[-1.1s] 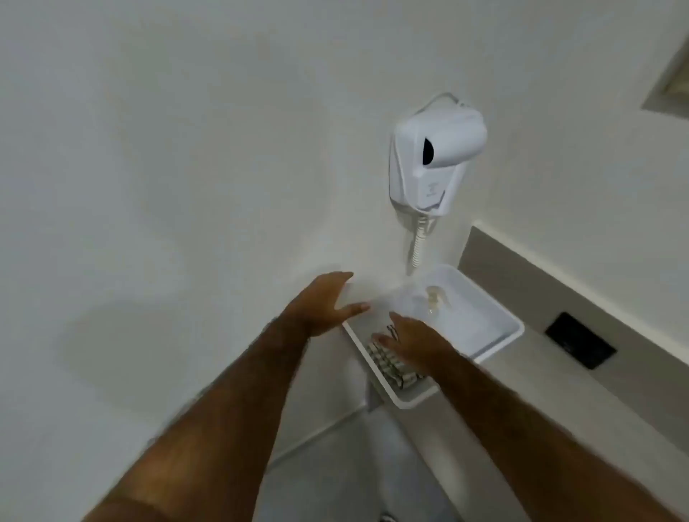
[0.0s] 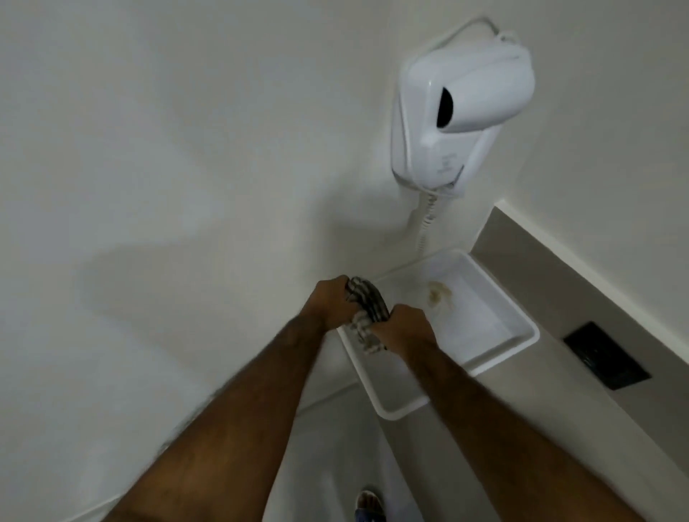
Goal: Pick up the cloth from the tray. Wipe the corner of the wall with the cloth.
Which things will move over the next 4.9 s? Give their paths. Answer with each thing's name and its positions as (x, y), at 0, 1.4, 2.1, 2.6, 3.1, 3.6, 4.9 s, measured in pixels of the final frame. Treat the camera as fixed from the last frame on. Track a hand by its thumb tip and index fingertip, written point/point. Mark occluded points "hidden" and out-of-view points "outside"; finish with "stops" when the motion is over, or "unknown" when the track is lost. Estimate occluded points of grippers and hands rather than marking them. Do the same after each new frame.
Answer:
checkered cloth: (367, 310) outside (189, 459) (209, 472) (183, 488) (215, 462) (214, 460)
left hand: (357, 302)/(349, 300) outside (183, 463)/(181, 457) (206, 473)/(199, 469) (184, 485)/(173, 491) (213, 459)/(209, 457) (213, 458)/(208, 456)
right hand: (370, 324)/(388, 326) (30, 375)/(17, 366) (206, 442)/(202, 436) (209, 435)/(194, 429) (201, 432)/(188, 430) stops

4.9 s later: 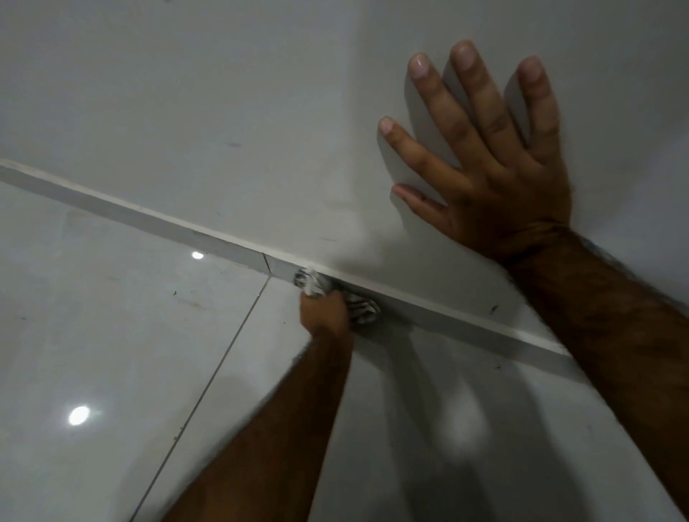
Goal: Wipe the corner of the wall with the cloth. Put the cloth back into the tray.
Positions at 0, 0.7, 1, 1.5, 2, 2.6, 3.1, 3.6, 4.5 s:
checkered cloth: (338, 297) (289, 279) (282, 276) (295, 274) (381, 318) (363, 310) (373, 231) hidden hidden
left hand: (337, 294)/(330, 284) (297, 279)/(289, 272) (289, 277)/(283, 271) (296, 271)/(292, 269) (386, 314)/(383, 306) (367, 305)/(366, 297) (347, 209)/(353, 211) unknown
right hand: (411, 166)/(409, 94) (409, 163)/(410, 95) (409, 167)/(408, 100) (413, 168)/(411, 96) (418, 167)/(412, 101) (419, 166)/(406, 99) (415, 225)/(432, 184) unknown

